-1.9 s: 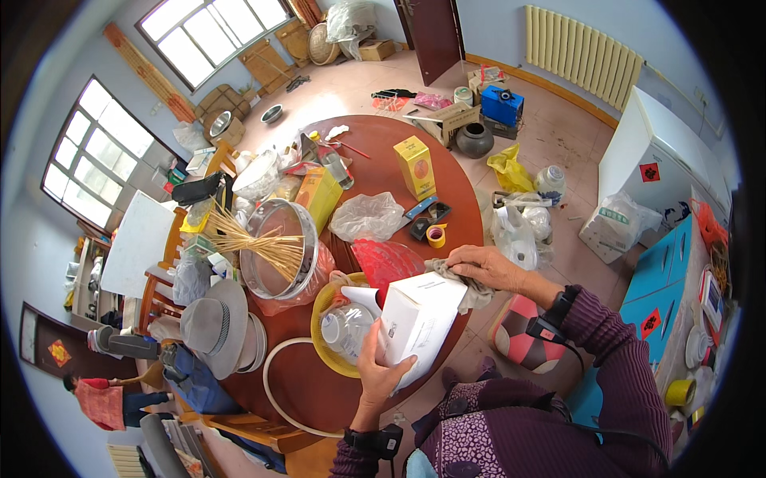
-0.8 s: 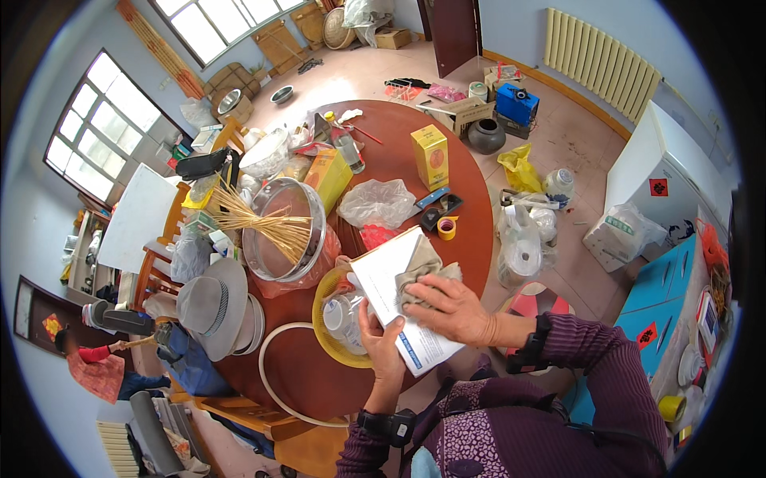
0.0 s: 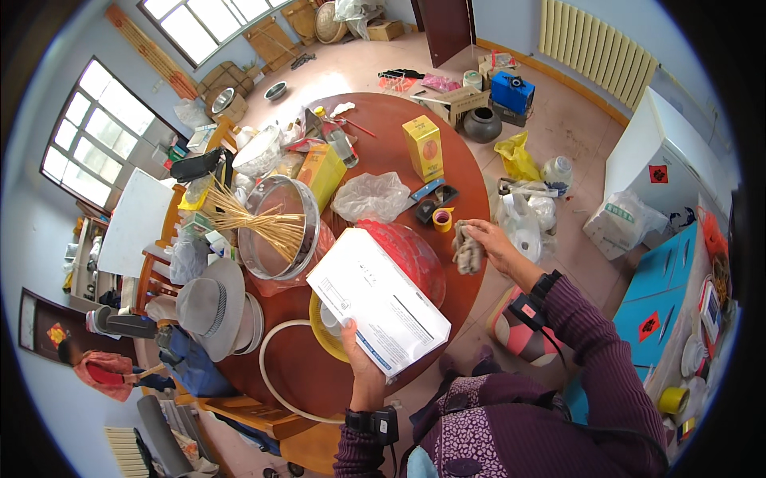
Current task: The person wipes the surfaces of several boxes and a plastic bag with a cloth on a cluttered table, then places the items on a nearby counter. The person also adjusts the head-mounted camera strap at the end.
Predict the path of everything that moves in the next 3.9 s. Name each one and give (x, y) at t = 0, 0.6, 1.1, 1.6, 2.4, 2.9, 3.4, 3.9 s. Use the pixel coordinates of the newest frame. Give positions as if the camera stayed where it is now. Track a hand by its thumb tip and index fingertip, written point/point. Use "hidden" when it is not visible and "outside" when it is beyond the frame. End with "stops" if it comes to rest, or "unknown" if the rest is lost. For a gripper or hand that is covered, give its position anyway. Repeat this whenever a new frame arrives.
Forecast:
white cardboard box: (378, 302) (426, 280) (501, 249) (547, 247) (516, 245) (501, 243) (500, 251) (492, 255)
gray-beige cloth: (468, 250) (464, 235) (464, 235) (462, 241) (449, 218) (430, 222) (416, 220) (415, 233)
left hand: (350, 323)/(363, 299) (410, 296)/(388, 273) (448, 266)/(432, 244) (457, 279)/(453, 244) (445, 235)/(445, 210) (476, 256)/(465, 227) (466, 255)/(465, 222) (437, 241)/(427, 218)
right hand: (467, 226)/(464, 224) (465, 280)/(451, 252) (532, 249)/(510, 250) (575, 250)/(546, 250) (547, 243)/(520, 248) (526, 246)/(502, 249) (522, 249)/(499, 249) (524, 256)/(499, 252)

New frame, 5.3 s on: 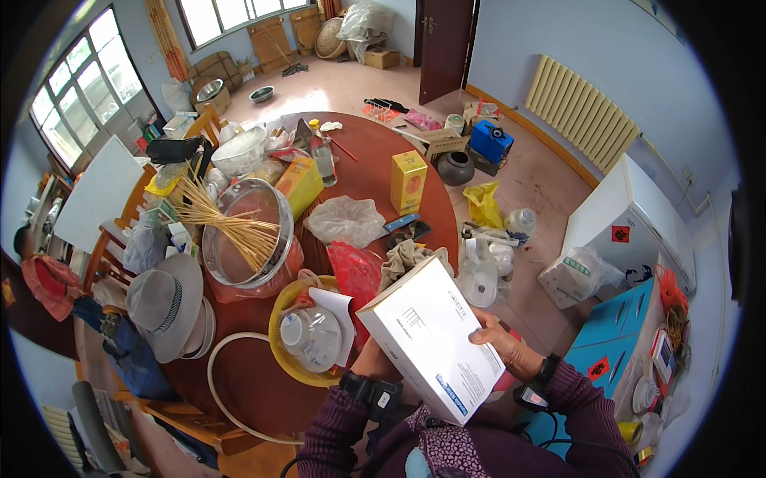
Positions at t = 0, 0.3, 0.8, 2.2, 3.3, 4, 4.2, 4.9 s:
white cardboard box: (431, 338) (427, 329) (455, 278) (413, 298) (427, 287) (425, 271) (430, 263) (426, 285)
gray-beige cloth: (409, 258) (412, 289) (415, 335) hidden (395, 254) (407, 318) (399, 322) hidden
left hand: (414, 343)/(414, 313) (423, 342)/(423, 318) (411, 320)/(418, 300) (386, 291)/(409, 276) (400, 281)/(390, 248) (444, 361)/(446, 346) (424, 360)/(426, 347) (370, 295)/(396, 282)
right hand: (468, 337)/(446, 313) (464, 326)/(443, 302) (482, 279)/(473, 255) (445, 348)/(450, 284) (452, 328)/(443, 276) (472, 296)/(443, 283) (476, 284)/(449, 279) (481, 297)/(446, 290)

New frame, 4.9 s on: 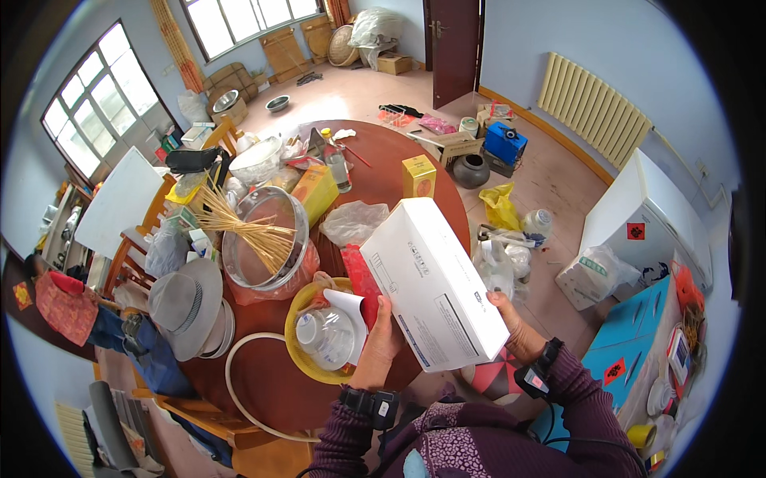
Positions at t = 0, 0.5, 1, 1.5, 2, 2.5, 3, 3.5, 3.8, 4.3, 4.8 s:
white cardboard box: (433, 284) (427, 302) (426, 298) (427, 310) (439, 293) (450, 297) (443, 326) (454, 353) (488, 345) (578, 357) (582, 428)
gray-beige cloth: hidden hidden hidden hidden (405, 327) (399, 307) (435, 291) (465, 275) (528, 329) (501, 329) (507, 352)
left hand: (379, 294)/(406, 282) (380, 297)/(414, 288) (390, 306)/(405, 289) (357, 284)/(378, 266) (390, 300)/(390, 280) (387, 294)/(411, 281) (411, 312)/(435, 308) (404, 324)/(426, 320) (444, 333)/(463, 333) (504, 305)/(517, 310) (515, 329)/(520, 338)
right hand: (486, 295)/(454, 290) (471, 325)/(447, 300) (455, 333)/(463, 278) (452, 347)/(464, 292) (463, 324)/(478, 277) (480, 315)/(477, 283) (476, 339)/(466, 317) (496, 363)/(473, 342) (530, 352)/(501, 350) (595, 381)/(581, 358) (584, 449)/(587, 437)

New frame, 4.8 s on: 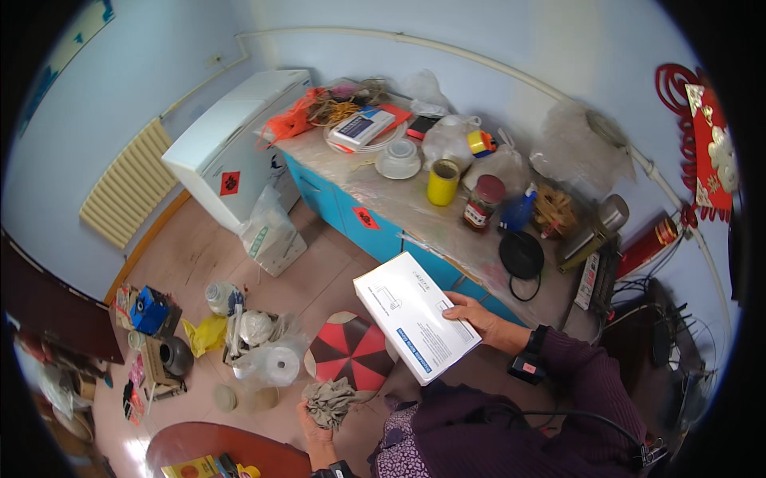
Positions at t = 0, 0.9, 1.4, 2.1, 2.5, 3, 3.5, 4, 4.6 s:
white cardboard box: (416, 317) (539, 282) (562, 287) (513, 262) (427, 206) (411, 194) (417, 185) (409, 188) (409, 188)
gray-beige cloth: (329, 402) (343, 373) (341, 383) (340, 392) (345, 418) (364, 425) (333, 444) outside outside
left hand: (304, 399)/(314, 385) (320, 363)/(336, 354) (318, 369)/(334, 363) (314, 383)/(330, 374) (320, 416)/(334, 402) (340, 427)/(349, 412) (311, 458)/(318, 443) outside (178, 466)/(173, 472)
right hand: (443, 314)/(430, 298) (561, 290)/(563, 268) (568, 296)/(584, 273) (525, 281)/(534, 250) (440, 218)/(441, 188) (426, 201)/(422, 173) (426, 174)/(422, 154) (351, 201)/(333, 189) (385, 246)/(371, 235)

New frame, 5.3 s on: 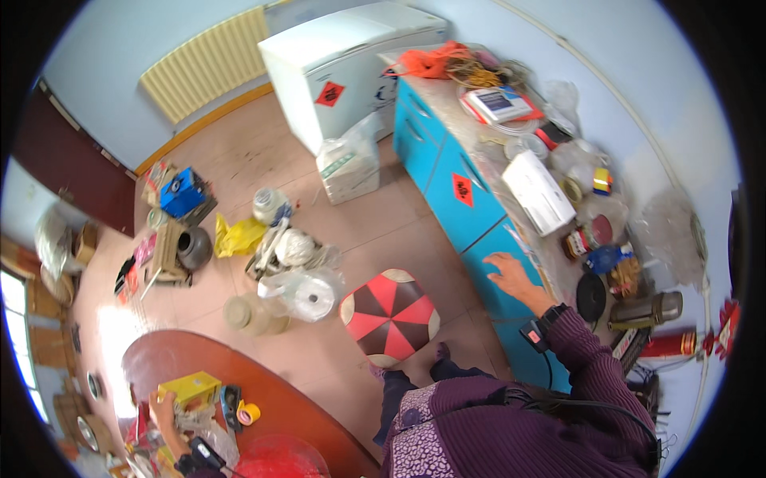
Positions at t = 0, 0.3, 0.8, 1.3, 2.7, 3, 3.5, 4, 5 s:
gray-beige cloth: (191, 418) (183, 408) (426, 339) (505, 311) (368, 386) (372, 389) (380, 458) (427, 446) (448, 462)
tall yellow carton: (189, 390) (191, 363) (460, 290) (575, 287) (579, 277) (573, 334) stops
left hand: (169, 394)/(161, 395) (166, 387)/(153, 372) (414, 315)/(392, 279) (520, 318)/(517, 283) (337, 393)/(341, 376) (358, 395)/(349, 376) (367, 457)/(374, 453) (422, 455)/(419, 445) (440, 468)/(434, 462)
right hand: (490, 277)/(486, 262) (473, 293)/(468, 278) (470, 329)/(445, 312) (559, 305)/(546, 295) (580, 271)/(586, 243) (547, 265)/(542, 242) (459, 357)/(439, 361) (487, 354)/(475, 359) (438, 369)/(425, 377)

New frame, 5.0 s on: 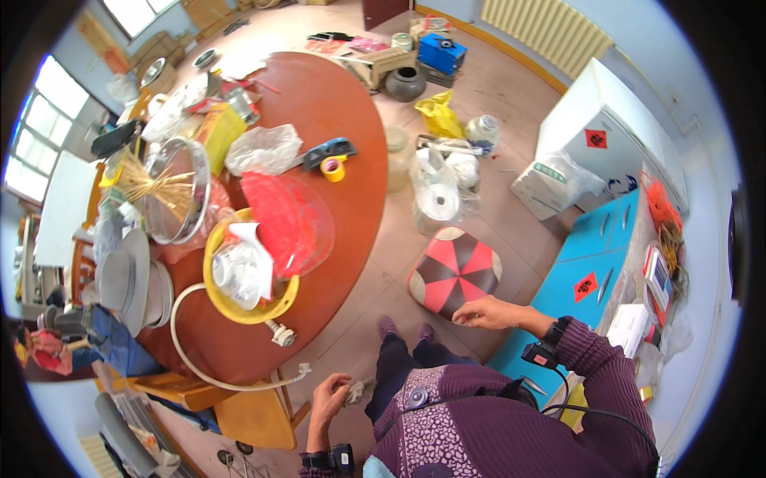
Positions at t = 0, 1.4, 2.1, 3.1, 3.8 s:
gray-beige cloth: (356, 391) (422, 349) (458, 326) (493, 264) (383, 177)
left hand: (346, 386)/(349, 377) (409, 339)/(406, 330) (446, 321)/(439, 314) (485, 262)/(479, 255) (369, 167)/(341, 151)
right hand: (470, 326)/(456, 319) (567, 272)/(557, 268) (565, 235)/(555, 232) (588, 204)/(580, 203) (576, 144)/(570, 144)

